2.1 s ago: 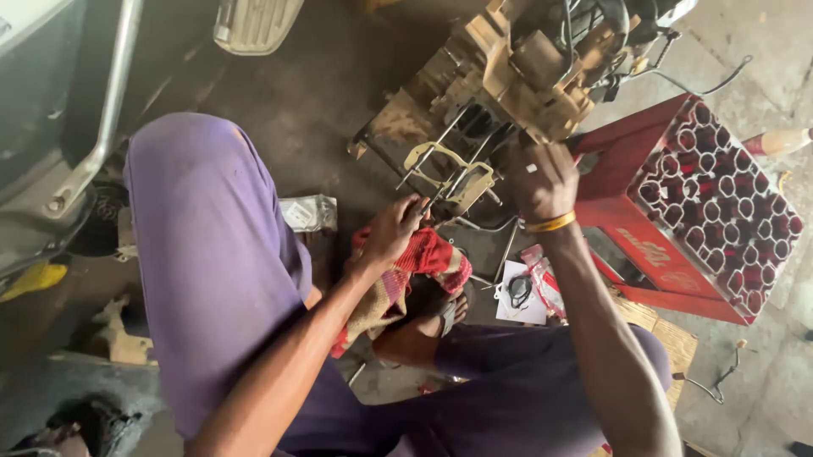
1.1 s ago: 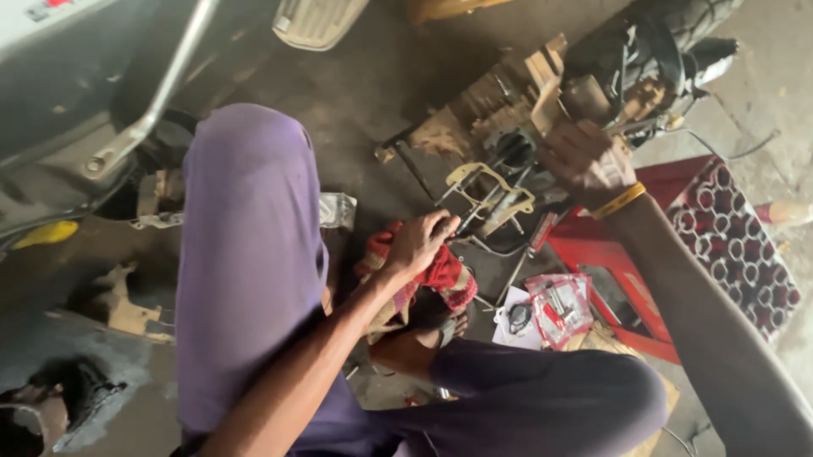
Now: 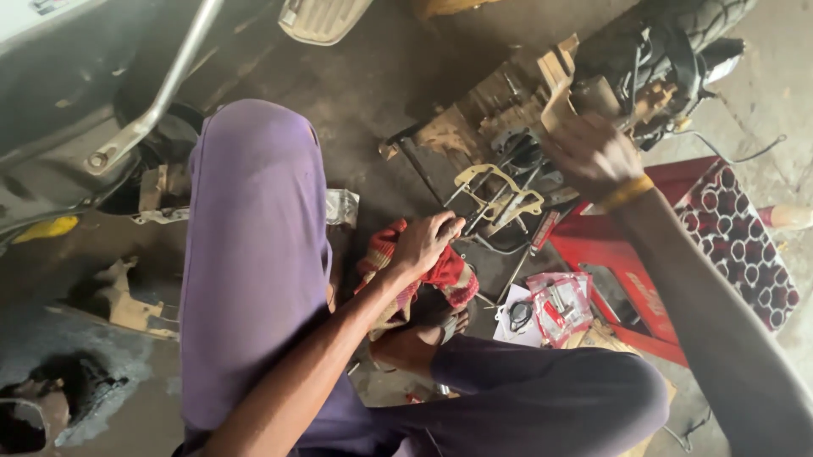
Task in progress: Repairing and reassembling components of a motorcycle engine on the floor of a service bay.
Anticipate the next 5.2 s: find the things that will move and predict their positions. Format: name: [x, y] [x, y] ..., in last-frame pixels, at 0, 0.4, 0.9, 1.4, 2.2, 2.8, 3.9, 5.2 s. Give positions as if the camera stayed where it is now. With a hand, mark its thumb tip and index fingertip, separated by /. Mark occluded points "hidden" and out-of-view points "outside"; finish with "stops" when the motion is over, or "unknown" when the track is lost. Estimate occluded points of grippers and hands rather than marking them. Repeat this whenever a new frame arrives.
black timing chain: [480, 213] [483, 211] [491, 208] [497, 204] [491, 210] [499, 210] [493, 211] [489, 214]
left hand: [463, 223]/[453, 230] [462, 226]/[458, 232] [477, 232]/[473, 218] [472, 238]/[481, 217] [462, 240]/[460, 219] [480, 239]/[471, 247] [471, 236]/[463, 247] [472, 237]/[461, 240]
right hand: [552, 149]/[544, 141] [614, 201]/[611, 186] [444, 233]/[462, 219] [437, 235]/[456, 225] [448, 248]/[462, 241] [455, 249]/[466, 237] [473, 251]/[465, 257] [517, 167]/[520, 144]

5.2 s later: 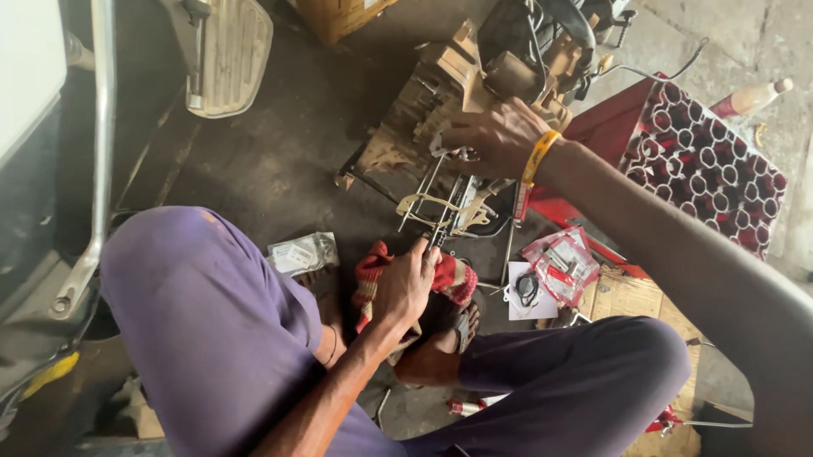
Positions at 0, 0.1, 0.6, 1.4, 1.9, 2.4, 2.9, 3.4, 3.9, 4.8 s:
black timing chain: [447, 221] [445, 221] [442, 218] [443, 211] [457, 219] [448, 212] [450, 214] [457, 204] [449, 200] [447, 200]
left hand: [437, 249]/[429, 253] [434, 247]/[428, 253] [432, 247]/[422, 248] [424, 249]/[416, 234] [448, 257]/[441, 255] [434, 245]/[424, 244] [440, 254]/[427, 239] [446, 251]/[434, 233] [440, 242]/[430, 228] [437, 247]/[425, 224]
right hand: [453, 171]/[450, 147] [453, 171]/[454, 140] [453, 161]/[456, 143] [456, 148]/[464, 145] [466, 134]/[469, 131] [510, 122]/[507, 118] [427, 228]/[420, 222] [432, 258]/[422, 251] [415, 236]/[413, 239] [417, 245]/[406, 243]

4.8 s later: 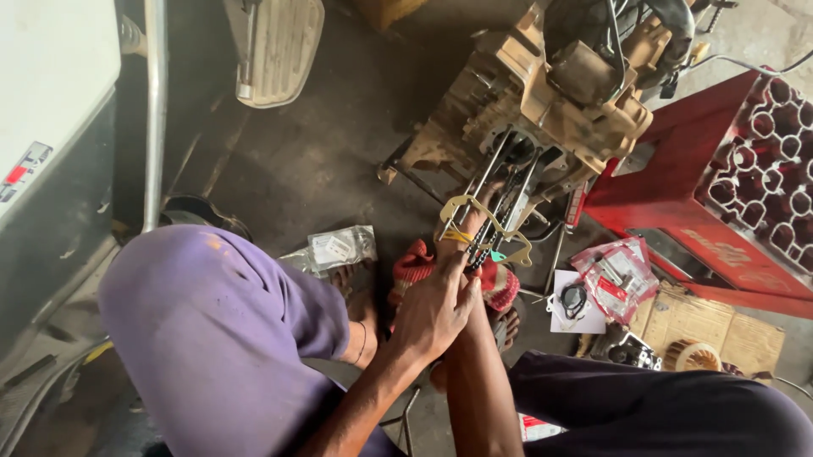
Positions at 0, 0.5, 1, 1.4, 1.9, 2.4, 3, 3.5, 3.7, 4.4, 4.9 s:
red and beige knitted rag: [414, 272] [414, 272] [414, 272] [414, 272] [414, 272] [414, 272] [414, 272] [414, 272] [414, 272] [416, 351] [438, 414]
thin metal scraper blade: hidden hidden hidden hidden hidden hidden hidden hidden hidden [425, 287] [484, 307]
black timing chain: [493, 228] [495, 231] [494, 231] [495, 233] [499, 239] [499, 233] [503, 235] [506, 230] [508, 231] [515, 252] [515, 252]
left hand: [478, 283]/[466, 252] [480, 283]/[469, 256] [479, 285]/[466, 257] [479, 286]/[465, 254] [481, 290]/[467, 260] [483, 288]/[473, 264] [486, 288]/[474, 262] [488, 288]/[477, 263] [491, 287]/[479, 260] [400, 260]/[399, 242] [426, 337]/[435, 346]
right hand: [452, 259]/[440, 257] [478, 283]/[459, 276] [498, 306]/[473, 292] [467, 268]/[440, 250] [477, 278]/[451, 248] [485, 288]/[471, 264] [480, 287]/[471, 268] [468, 283]/[476, 272] [453, 276]/[464, 268] [436, 301]/[445, 297] [552, 408]/[523, 421]

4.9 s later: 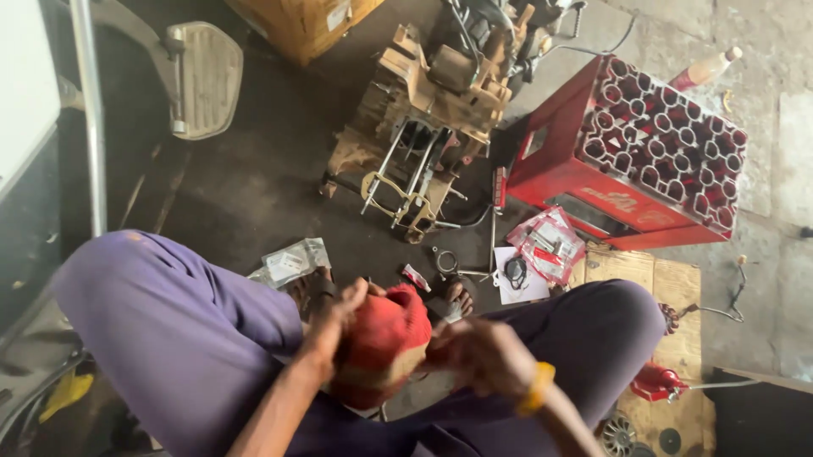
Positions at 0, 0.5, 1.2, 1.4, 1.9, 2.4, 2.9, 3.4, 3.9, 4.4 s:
red and beige knitted rag: [381, 343] [387, 328] [448, 202] [433, 217] [443, 225] [393, 343] [377, 345] [379, 315] stops
thin metal scraper blade: [421, 266] [485, 264] [447, 200] [436, 182] [455, 190] [434, 324] [485, 219] hidden hidden hidden
left hand: [364, 284]/[375, 294] [408, 361]/[406, 332] [431, 290]/[428, 258] [414, 295]/[418, 274] [419, 269]/[419, 250] [433, 317]/[429, 285] [393, 306]/[388, 307] [391, 124]/[396, 112] [427, 122]/[428, 95] [430, 118]/[427, 108]
right hand: [472, 318]/[452, 335] [492, 275]/[476, 292] [457, 172]/[462, 139] [439, 196]/[435, 170] [456, 214]/[445, 180] [446, 333]/[440, 320] [506, 229]/[485, 229] [493, 126]/[469, 99] [452, 117]/[439, 112] [442, 120]/[432, 121]

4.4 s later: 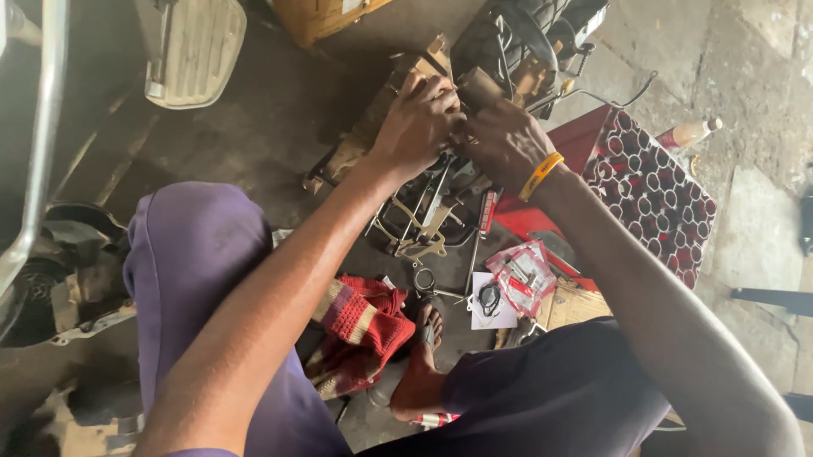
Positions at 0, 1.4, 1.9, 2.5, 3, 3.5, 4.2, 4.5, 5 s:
left hand: [457, 139]/[456, 129] [435, 134]/[451, 131] [432, 139]/[454, 134] [432, 132]/[452, 130] [437, 133]/[456, 128] [439, 140]/[459, 131] stops
right hand: [471, 144]/[461, 144] [479, 154]/[462, 144] [480, 153]/[464, 143] [507, 165]/[494, 161] [492, 164]/[474, 157] [490, 178]/[488, 166] [484, 194]/[489, 185] [480, 190]/[485, 175] [472, 209]/[473, 199]

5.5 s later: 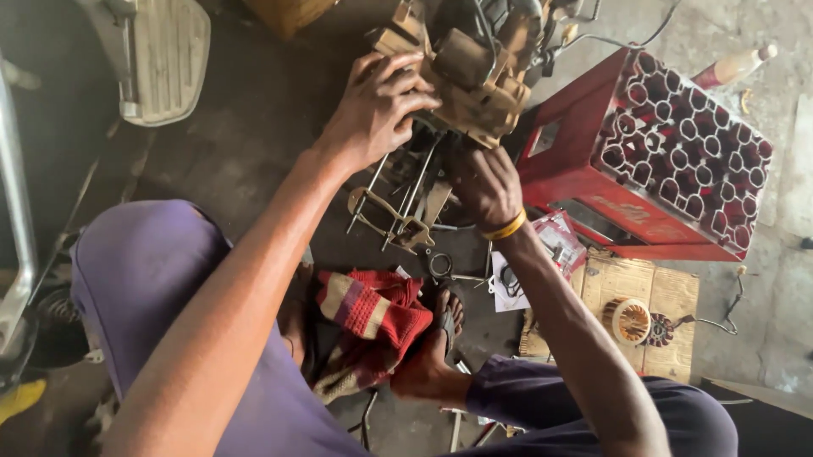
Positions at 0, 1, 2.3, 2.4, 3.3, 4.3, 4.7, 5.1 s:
red and beige knitted rag: [370, 322] [370, 322] [388, 322] [389, 319] [463, 249] [430, 254] [429, 298] [404, 311]
thin metal scraper blade: hidden hidden hidden hidden hidden hidden [519, 328] [498, 336]
left hand: [405, 123]/[429, 104] [405, 123]/[429, 102] [372, 324]/[373, 302] [386, 308]/[379, 305] [403, 312]/[418, 299] [419, 303]/[406, 269] [403, 316]/[410, 275] [394, 319]/[417, 327]
right hand: [451, 187]/[447, 168] [482, 206]/[478, 192] [531, 189]/[538, 182] [552, 196]/[552, 193] [480, 226]/[466, 202] [442, 238]/[445, 216] [504, 284]/[502, 274] [489, 315]/[477, 277]

